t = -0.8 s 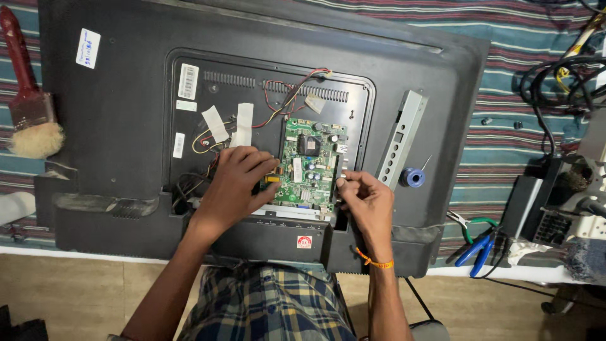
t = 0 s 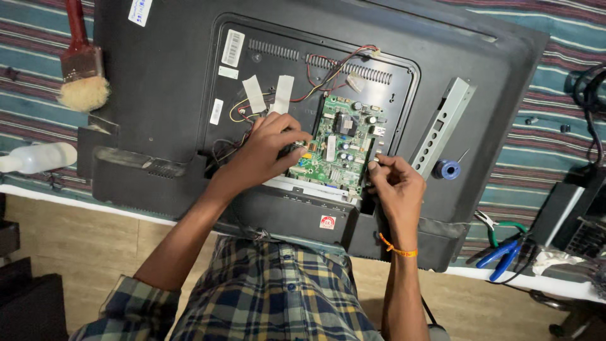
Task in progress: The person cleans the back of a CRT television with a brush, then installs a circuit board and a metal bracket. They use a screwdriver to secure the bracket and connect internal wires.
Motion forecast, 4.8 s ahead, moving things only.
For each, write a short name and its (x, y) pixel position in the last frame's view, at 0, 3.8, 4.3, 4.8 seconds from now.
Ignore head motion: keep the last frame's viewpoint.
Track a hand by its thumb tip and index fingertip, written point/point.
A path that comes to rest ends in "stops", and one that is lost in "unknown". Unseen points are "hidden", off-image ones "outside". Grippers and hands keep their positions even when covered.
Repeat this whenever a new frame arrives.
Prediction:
left hand: (304, 154)/(310, 141) (10, 104)/outside (85, 68)/(73, 46) (81, 79)/(73, 66)

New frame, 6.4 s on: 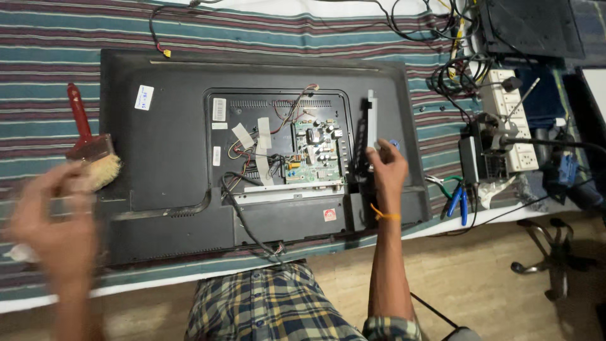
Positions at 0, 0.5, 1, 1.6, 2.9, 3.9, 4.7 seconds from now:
perforated metal bracket: (372, 131) (315, 169) (311, 172) (306, 176) (304, 155) (301, 157) (307, 156)
left hand: (85, 186)/(84, 179) (278, 161)/(276, 141) (281, 150)/(273, 132) (291, 138)/(281, 126) (303, 116)/(295, 113) (298, 131)/(293, 115) (304, 129)/(299, 112)
right hand: (369, 150)/(379, 141) (355, 186)/(332, 187) (350, 194)/(341, 178) (324, 211)/(331, 180) (306, 198)/(310, 179) (324, 196)/(311, 186) (314, 207)/(317, 195)

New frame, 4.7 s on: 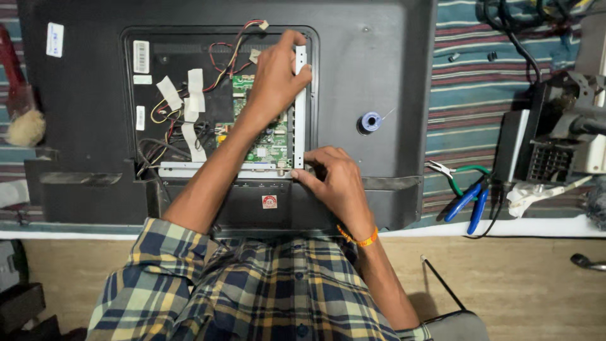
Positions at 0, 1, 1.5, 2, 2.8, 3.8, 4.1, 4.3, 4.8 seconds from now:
perforated metal bracket: (300, 107) (289, 111) (292, 110) (299, 106) (301, 104) (301, 118) (298, 125) (296, 131) (297, 131)
left hand: (307, 68)/(300, 43) (293, 70)/(288, 47) (266, 68)/(259, 45) (228, 115)/(222, 101) (306, 65)/(307, 32) (312, 87)/(310, 46) (311, 102)/(308, 52) (311, 108)/(308, 58) (310, 109)/(306, 62)
right hand: (297, 172)/(306, 158) (292, 173)/(293, 167) (303, 135)/(310, 113) (296, 129)/(308, 107) (317, 126)/(313, 117) (313, 141)/(316, 135) (310, 151)/(316, 148) (310, 159)/(315, 155) (310, 160)/(313, 155)

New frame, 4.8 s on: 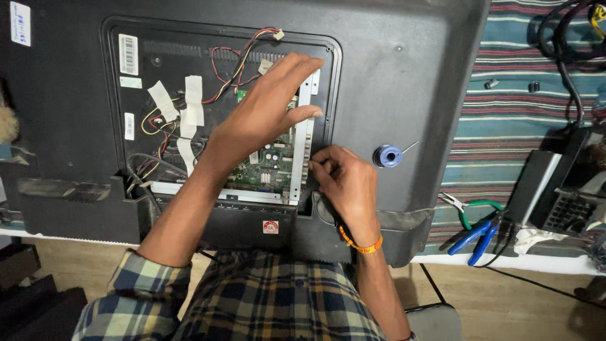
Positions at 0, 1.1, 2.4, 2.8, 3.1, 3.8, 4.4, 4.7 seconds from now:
perforated metal bracket: (303, 138) (304, 125) (304, 119) (305, 117) (308, 110) (302, 114) stops
left hand: (320, 115)/(321, 61) (318, 67)/(301, 31) (281, 54)/(285, 30) (189, 87)/(183, 69) (120, 134)/(118, 122) (140, 173)/(133, 164) (169, 163)/(165, 158) (173, 166)/(168, 159)
right hand: (314, 166)/(317, 161) (320, 145)/(319, 136) (310, 151)/(315, 128) (324, 137)/(323, 120) (329, 126)/(329, 112) (376, 147)/(373, 134) (371, 157)/(368, 142) (361, 157)/(358, 145)

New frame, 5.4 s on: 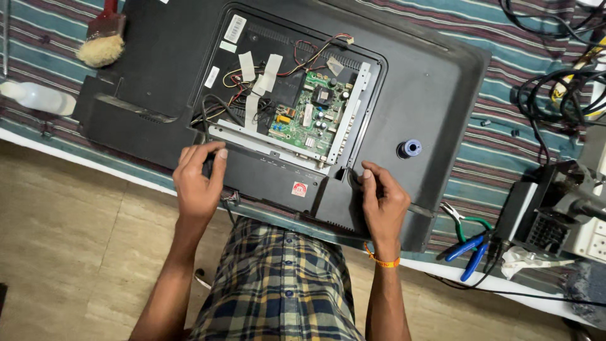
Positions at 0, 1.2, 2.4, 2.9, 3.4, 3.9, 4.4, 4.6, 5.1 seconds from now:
perforated metal bracket: (350, 114) (358, 112) (403, 177) (357, 162) (364, 182) (392, 186) (344, 183) (335, 166) (389, 130)
left hand: (223, 151)/(221, 146) (315, 171)/(322, 147) (360, 161)/(364, 146) (352, 156)/(360, 134) (352, 182)/(363, 163) (331, 171)/(339, 160) (341, 164)/(352, 163) (336, 154)/(341, 149) (314, 164)/(316, 155)
right hand: (369, 171)/(367, 163) (345, 113)/(371, 114) (375, 172)/(410, 160) (361, 188)/(393, 157) (377, 184)/(375, 178) (377, 197)/(394, 190) (351, 204)/(354, 198) (339, 208)/(352, 185) (371, 155)/(395, 141)

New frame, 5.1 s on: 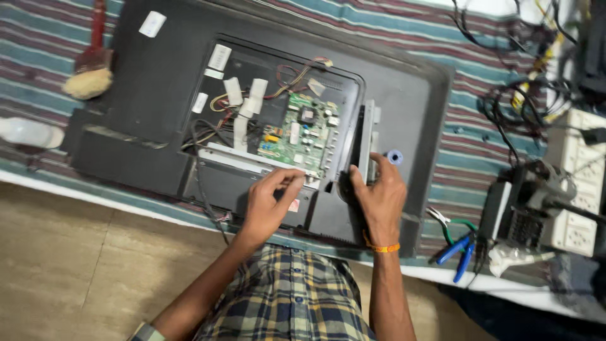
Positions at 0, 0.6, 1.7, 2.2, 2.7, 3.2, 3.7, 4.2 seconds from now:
long red-handled screwdriver: hidden outside (26, 27) (65, 29) (190, 124) (218, 144) (307, 171) (372, 213)
left hand: (300, 181)/(302, 172) (227, 186)/(227, 179) (58, 90)/(64, 97) (100, 85)/(96, 59) (115, 99)/(118, 87) outside/(6, 45) (161, 121)/(169, 114) (260, 157)/(271, 164)
right hand: (354, 168)/(375, 153) (371, 159)/(380, 158) (119, 33)/(125, 47) (241, 56)/(245, 61) (296, 136)/(302, 135) (311, 150)/(314, 153) (358, 165)/(371, 164) (343, 190)/(358, 191)

